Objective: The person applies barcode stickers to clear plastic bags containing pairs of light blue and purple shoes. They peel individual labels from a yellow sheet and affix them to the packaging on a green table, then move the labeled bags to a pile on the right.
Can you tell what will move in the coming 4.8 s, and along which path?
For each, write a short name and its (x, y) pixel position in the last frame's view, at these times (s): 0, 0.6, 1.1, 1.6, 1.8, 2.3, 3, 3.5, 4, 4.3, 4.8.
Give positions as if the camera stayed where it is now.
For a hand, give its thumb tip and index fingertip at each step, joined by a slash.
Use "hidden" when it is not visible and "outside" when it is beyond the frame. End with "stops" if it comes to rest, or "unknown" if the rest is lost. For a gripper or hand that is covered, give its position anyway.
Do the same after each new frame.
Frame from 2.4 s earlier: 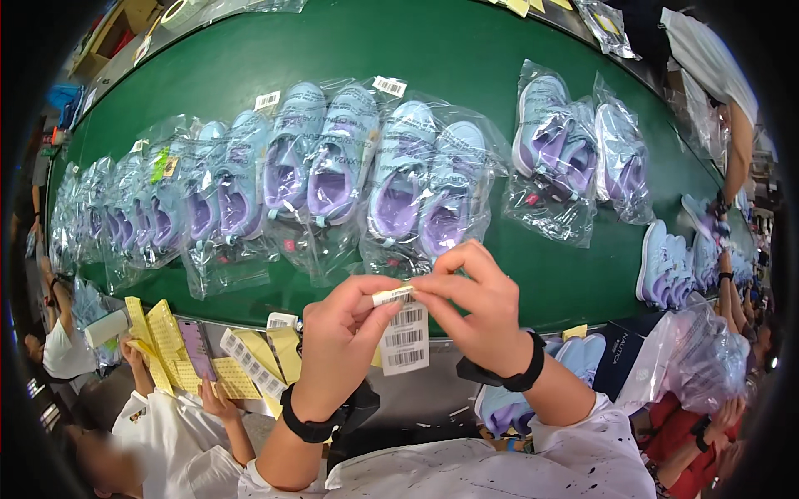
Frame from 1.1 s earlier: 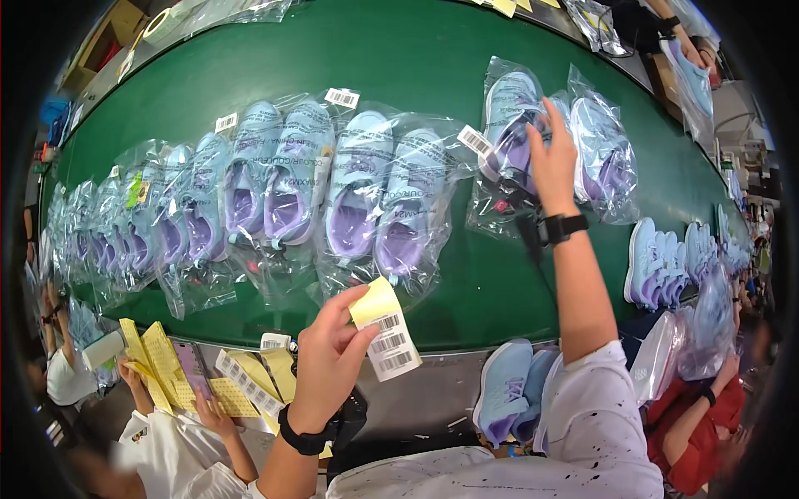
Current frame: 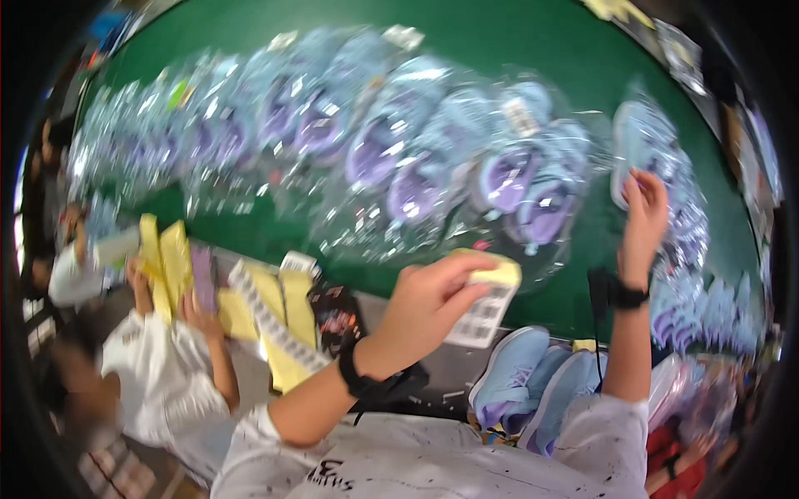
barcode label strip with yellow backing: (484, 299) (491, 327) (457, 301) (479, 291) (489, 292) (516, 335) (438, 350) (429, 343) (444, 327) (433, 283) (448, 285)
bagged pair of blue shoes: (649, 156) (649, 156) (649, 156) (649, 156) (649, 156) (643, 141) (432, 160) (433, 133) stops
white barcode sticker: (492, 291) (477, 316) (617, 154) (611, 124) (600, 115) stops
white barcode sticker: (482, 311) (493, 331) (460, 308) (485, 298) (494, 300) (518, 354) (450, 361) (433, 351) (443, 334) (557, 159) (532, 54)
white barcode sticker: (472, 332) (483, 354) (457, 330) (478, 320) (488, 322) (510, 375) (443, 382) (435, 370) (447, 354) (442, 298) (456, 300)
left hand: (481, 291)/(487, 264) (499, 311)/(499, 286) (451, 311)/(450, 266) (471, 300)/(474, 257) (480, 304)/(484, 259) (514, 355)/(521, 326) (442, 369)/(446, 350) (432, 358)/(436, 343) (440, 343)/(448, 310) (433, 305)/(423, 251) (444, 310)/(440, 258)
right hand: (624, 184)/(624, 181) (527, 309)/(529, 301) (615, 163)/(616, 163) (610, 128)/(614, 131) (631, 142)/(655, 128) (636, 179)/(650, 162) (454, 255)/(463, 231) (459, 355)/(460, 346) (474, 335)/(481, 333) (575, 172)/(583, 178) (541, 59)/(548, 61)

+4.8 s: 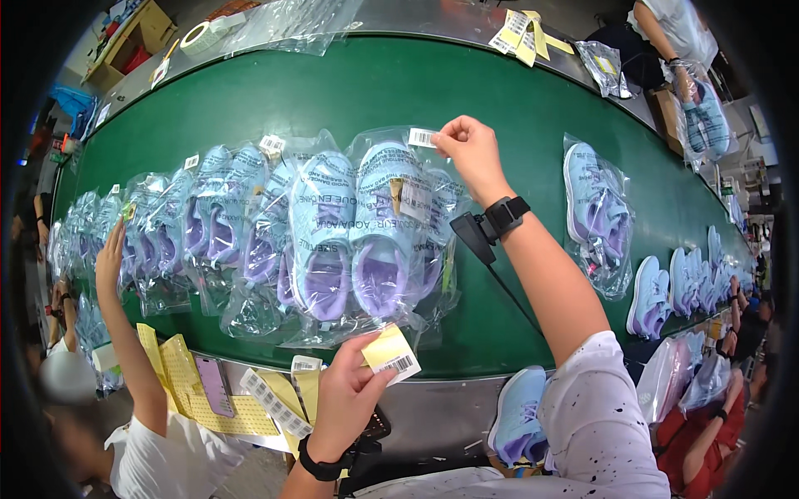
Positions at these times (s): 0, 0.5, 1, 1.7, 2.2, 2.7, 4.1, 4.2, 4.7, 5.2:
barcode label strip with yellow backing: (390, 353) (470, 436) (472, 444) (453, 378) (458, 374) (455, 371) (440, 382) (439, 385) (456, 380) (471, 377)
bagged pair of blue shoes: (356, 231) (356, 231) (433, 239) (450, 226) stops
bagged pair of blue shoes: (597, 206) (597, 206) (597, 206) (597, 206) (597, 206) (597, 206) (558, 178) (533, 186) (506, 197) (506, 197)
white barcode sticker: (423, 137) (518, 174) (518, 174) (518, 174) (518, 174) (518, 174) (518, 174) hidden hidden hidden
white barcode sticker: (399, 364) (474, 461) (485, 465) (489, 382) (495, 378) (496, 379) hidden hidden hidden (566, 163)
left hand: (391, 374)/(378, 333) (475, 461)/(491, 429) (481, 470)/(493, 445) (482, 387)/(483, 374) (489, 384)/(491, 374) (491, 388)/(495, 377) (478, 410)/(478, 384) (480, 410)/(480, 386) (490, 402)/(486, 381) (504, 398)/(503, 382)
right hand: (434, 137)/(441, 137) (377, 345)/(344, 310) (495, 305)/(481, 278) (505, 326)/(499, 310) (506, 379)/(506, 367) (510, 376)/(512, 367) (567, 181)/(585, 158) (534, 201)/(556, 163) (589, 181)/(598, 168) (572, 161)/(574, 163)

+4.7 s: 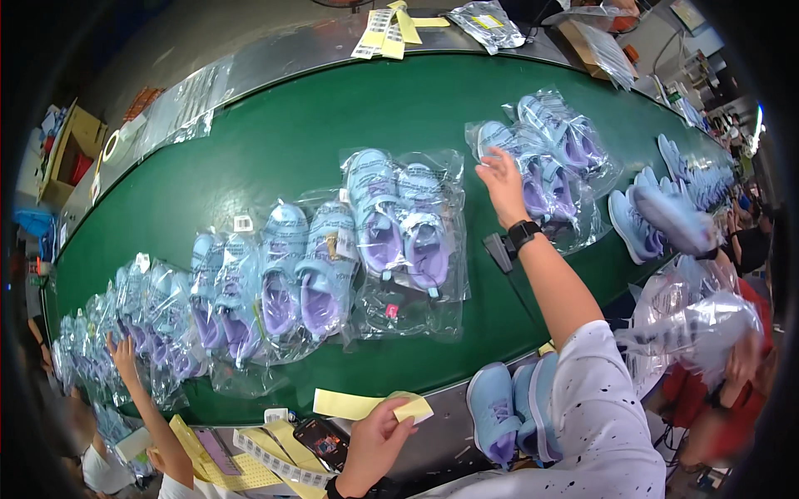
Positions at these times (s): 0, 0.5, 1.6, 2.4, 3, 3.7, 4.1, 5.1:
barcode label strip with yellow backing: (372, 407) (388, 401) outside hidden hidden hidden hidden hidden
long barcode label strip: (277, 464) (277, 464) (302, 462) (310, 462) (322, 466) outside (350, 485) (409, 481)
bunch of spare barcode strips: hidden hidden hidden outside (291, 469) (294, 470) stops
white barcode sticker: hidden hidden hidden hidden hidden hidden (321, 486) (399, 475)
left hand: (411, 421)/(406, 402) (427, 414)/(426, 399) outside (294, 487)/(298, 472) (292, 473)/(296, 456) (279, 471)/(285, 454) outside/(320, 497) (395, 483)/(395, 477)
right hand: (478, 166)/(489, 146) (457, 152)/(460, 152) (322, 480)/(323, 468) (325, 496)/(334, 474) (332, 497)/(335, 478) outside outside/(333, 483) (408, 476)/(405, 471)

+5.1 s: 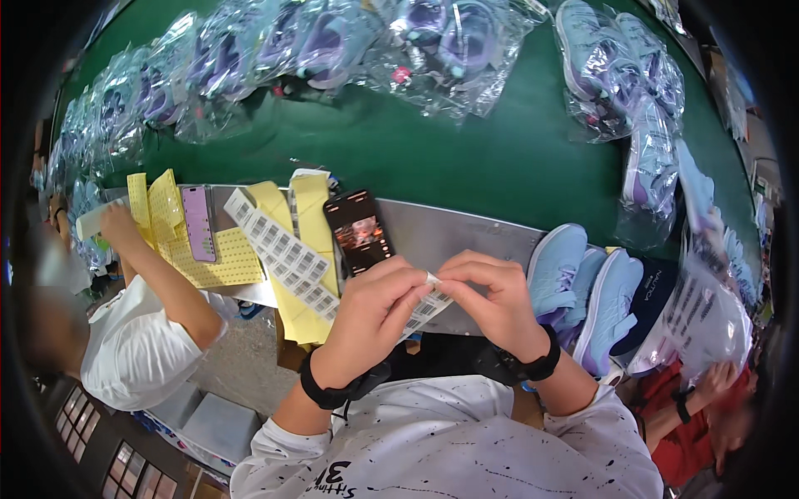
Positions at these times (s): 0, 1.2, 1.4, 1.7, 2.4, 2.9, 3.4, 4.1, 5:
long barcode label strip: (424, 308) (485, 281) (464, 273) (470, 221) (431, 220) (475, 225) (497, 205) (516, 194) (600, 228)
bagged pair of blue shoes: (597, 69) (597, 69) (597, 69) (597, 69) (597, 69) (518, 41) stops
white barcode sticker: (433, 282) (489, 249) (530, 205) (433, 266) (581, 71) (571, 38) (565, 24) stops
white barcode sticker: hidden hidden hidden hidden (439, 189) (483, 206) (501, 190) (517, 184) (599, 201)
left hand: (424, 291)/(427, 283) (485, 262)/(479, 261) (462, 256)/(458, 257) (466, 208)/(461, 221) (424, 183)/(428, 188) (471, 197)/(472, 204) (491, 180)/(491, 186) (508, 183)/(502, 170) (595, 208)/(595, 191)
right hand: (443, 288)/(441, 281) (495, 243)/(493, 249) (534, 203)/(529, 209) (437, 286)/(436, 249) (588, 89)/(593, 82) (516, 73)/(552, 35) (565, 27)/(564, 29) (607, 70)/(622, 53) (613, 210)/(616, 199)

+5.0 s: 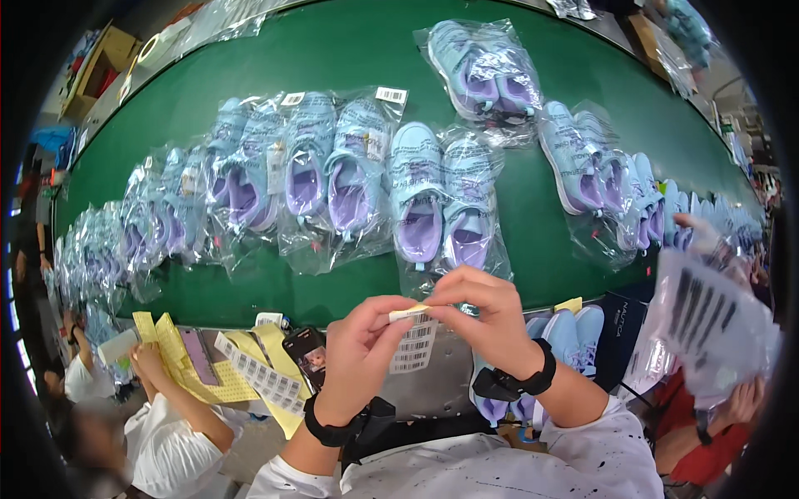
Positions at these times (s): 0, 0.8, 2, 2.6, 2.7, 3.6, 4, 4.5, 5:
long barcode label strip: (413, 339) (430, 324) (452, 312) (457, 312) (455, 312) (402, 364) (404, 343) (462, 341) (482, 362)
bagged pair of blue shoes: (443, 200) (443, 200) (443, 200) (443, 200) (443, 200) (303, 137) (228, 156) stops
bagged pair of blue shoes: (483, 71) (483, 71) (483, 71) (483, 71) (483, 71) (483, 71) (468, 74) (397, 171) (397, 171)
white barcode sticker: (406, 314) (418, 291) (482, 153) (494, 125) (502, 122) (353, 52) (330, 40) stops
white barcode sticker: hidden (423, 306) (448, 298) (455, 300) (454, 301) (394, 354) (396, 330) (443, 326) (465, 341)
white barcode sticker: hidden (433, 327) (454, 320) (462, 322) (460, 322) (406, 371) (409, 350) (447, 352) (484, 353)
left hand: (407, 320)/(409, 301) (425, 302)/(417, 278) (442, 303)/(425, 276) (450, 308)/(434, 280) (449, 310)/(433, 282) (394, 357)/(378, 329) (393, 334)/(378, 307) (455, 323)/(454, 306) (477, 332)/(472, 318)
right hand: (433, 314)/(431, 303) (443, 278)/(443, 266) (500, 146)/(508, 145) (509, 122)/(511, 115) (525, 119)/(527, 108) (333, 206)/(316, 158) (474, 129)/(468, 101) (469, 320)/(464, 304) (498, 327)/(496, 322)

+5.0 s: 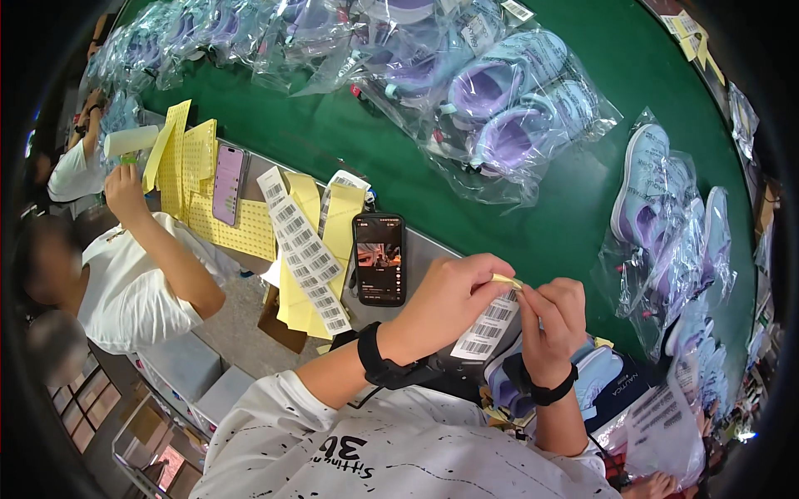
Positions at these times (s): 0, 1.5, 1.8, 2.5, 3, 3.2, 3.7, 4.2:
long barcode label strip: (489, 321) (492, 255) (495, 253) (523, 293) (558, 328) (560, 329) (548, 307) (547, 293)
bagged pair of blue shoes: (649, 200) (649, 200) (649, 200) (629, 176) (599, 158) stops
white barcode sticker: (506, 289) (606, 73) (596, 73) (586, 64) stops
white barcode sticker: (497, 313) (493, 252) (496, 250) (526, 285) (565, 313) (565, 313) (668, 185) (639, 130)
left hand: (504, 288)/(506, 271) (482, 251)/(480, 208) (487, 248)/(482, 207) (517, 284)/(523, 260) (559, 313)/(562, 297) (565, 319)/(571, 291) (539, 316)/(542, 272) (537, 301)/(542, 259)
right hand: (523, 296)/(529, 290) (597, 77)/(597, 80) (583, 77)/(588, 82) (610, 211)/(646, 188) (578, 315)/(584, 306) (580, 319)/(586, 313) (674, 193)/(668, 187) (645, 129)/(638, 126)

